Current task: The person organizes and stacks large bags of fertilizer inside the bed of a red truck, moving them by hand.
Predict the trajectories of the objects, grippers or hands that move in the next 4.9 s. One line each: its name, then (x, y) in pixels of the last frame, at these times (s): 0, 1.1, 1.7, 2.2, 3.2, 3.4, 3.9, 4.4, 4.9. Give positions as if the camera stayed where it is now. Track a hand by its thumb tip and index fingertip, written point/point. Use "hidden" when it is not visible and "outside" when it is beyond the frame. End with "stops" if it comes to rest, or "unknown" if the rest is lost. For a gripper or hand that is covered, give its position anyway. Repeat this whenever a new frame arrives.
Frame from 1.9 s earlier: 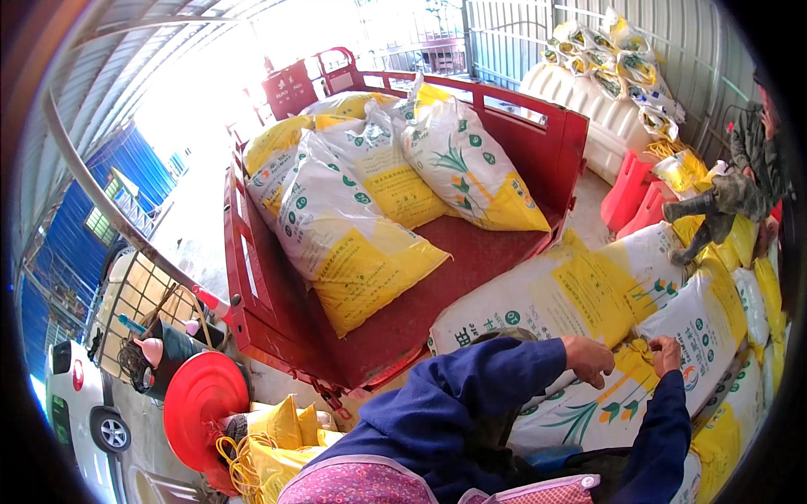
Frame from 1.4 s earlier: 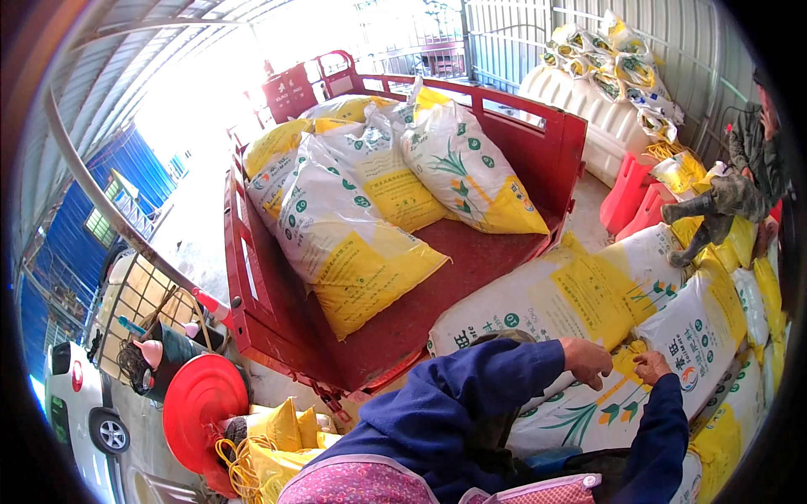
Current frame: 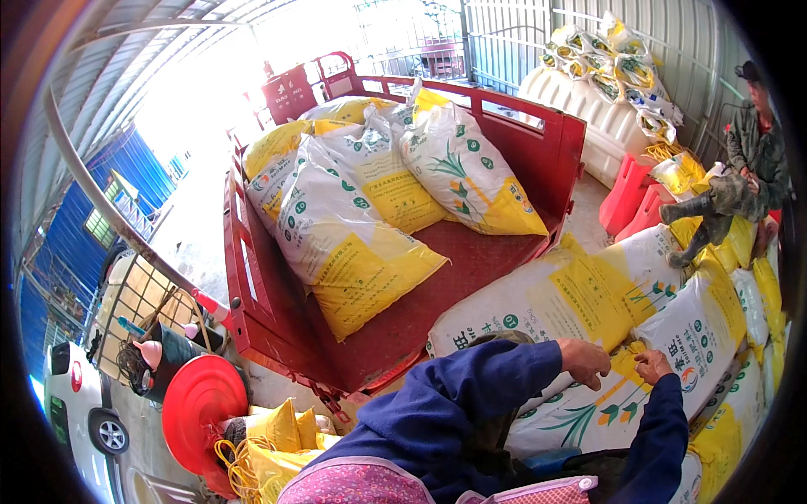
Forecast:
right hand: (641, 366)/(641, 358) (637, 368)/(636, 361) (634, 368)/(633, 359) (630, 366)/(628, 360) (635, 369)/(634, 360) (634, 368)/(633, 360) (633, 374)/(632, 366) (624, 364)/(621, 357) (626, 365)/(624, 360)

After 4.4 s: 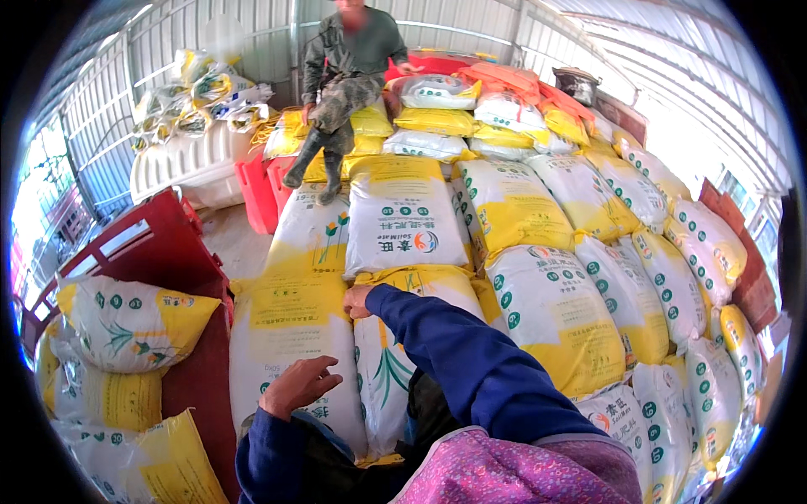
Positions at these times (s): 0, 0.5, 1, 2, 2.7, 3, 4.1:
left hand: (338, 378)/(334, 365) (339, 377)/(336, 364) (344, 377)/(339, 363) (394, 369)/(392, 367) (417, 368)/(423, 353) (394, 329)/(404, 332) (411, 339)/(416, 341)
right hand: (354, 314)/(348, 312) (356, 313)/(352, 312) (361, 309)/(355, 306) (360, 309)/(354, 303) (355, 307)/(350, 304) (365, 308)/(360, 305) (364, 297)/(362, 295)

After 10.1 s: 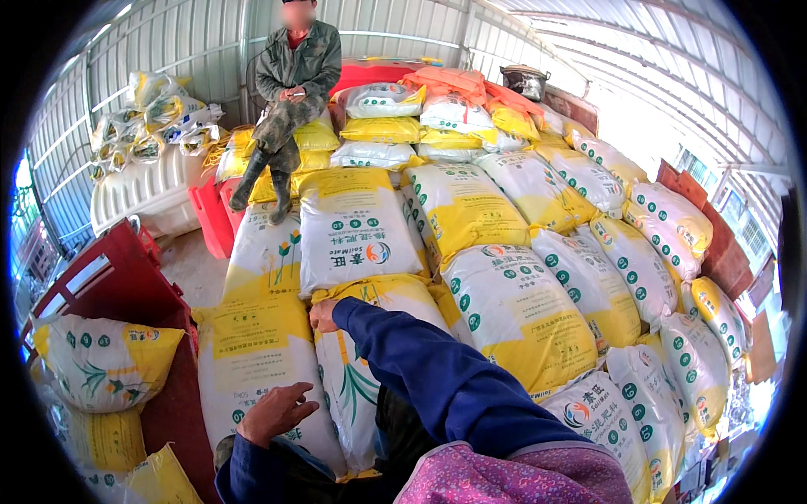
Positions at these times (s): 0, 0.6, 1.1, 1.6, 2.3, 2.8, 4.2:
thin yellow string: hidden (308, 314) (307, 312) (307, 320) (311, 326) (310, 330) hidden
left hand: (314, 405)/(309, 390) (312, 404)/(308, 389) (311, 403)/(307, 387) (322, 397)/(314, 381) (343, 395)/(332, 387) (340, 392)/(329, 382) (338, 383)/(324, 372)
right hand: (322, 328)/(315, 328) (323, 328)/(317, 328) (322, 328)/(316, 326) (328, 325)/(322, 320) (341, 312)/(338, 311) (337, 313)/(332, 312) (339, 323)/(333, 323)

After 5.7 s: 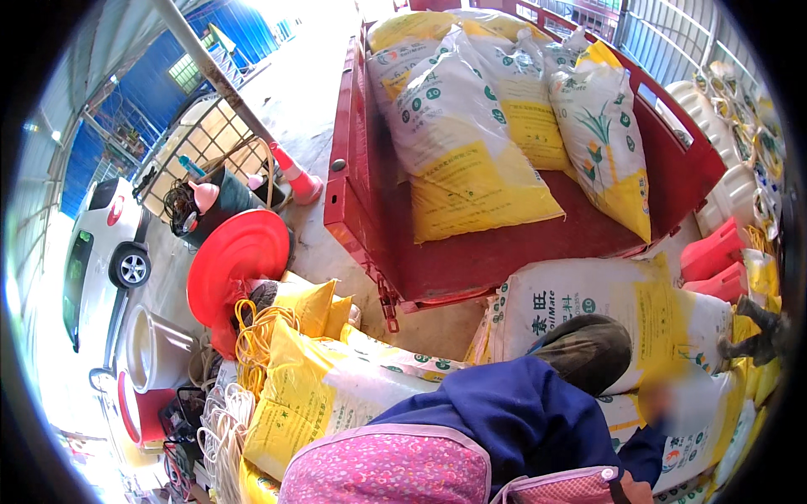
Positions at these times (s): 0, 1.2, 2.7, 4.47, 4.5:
left hand: outside outside outside (650, 210)/(648, 215) (648, 202)/(647, 208)
right hand: (652, 388)/(653, 381) (731, 388)/(731, 380) (688, 401)/(687, 394) (515, 419)/(532, 410) (516, 409)/(531, 401)

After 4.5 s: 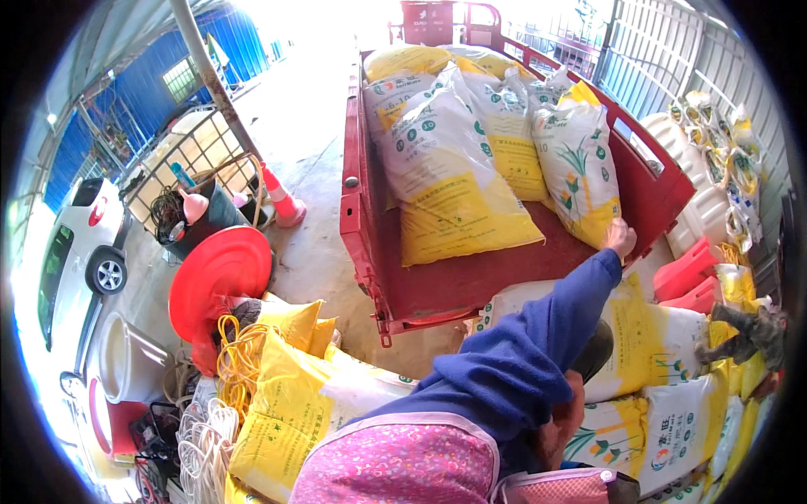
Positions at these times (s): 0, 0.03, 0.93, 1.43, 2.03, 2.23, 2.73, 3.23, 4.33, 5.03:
left hand: (627, 229)/(625, 234) (625, 223)/(624, 229) (624, 365)/(629, 359) (641, 344)/(643, 338) (665, 287)/(660, 285) (659, 317)/(659, 312) (641, 376)/(632, 371) (648, 372)/(640, 368) (640, 361)/(634, 358) (640, 359)/(634, 355)
right hand: (533, 391)/(546, 383) (532, 383)/(543, 376) (533, 366)/(537, 349) (527, 401)/(534, 383) (502, 405)/(509, 396) (513, 430)/(519, 420) (697, 402)/(697, 399) (659, 436)/(663, 429) (652, 436)/(651, 433) (652, 435)/(652, 430)

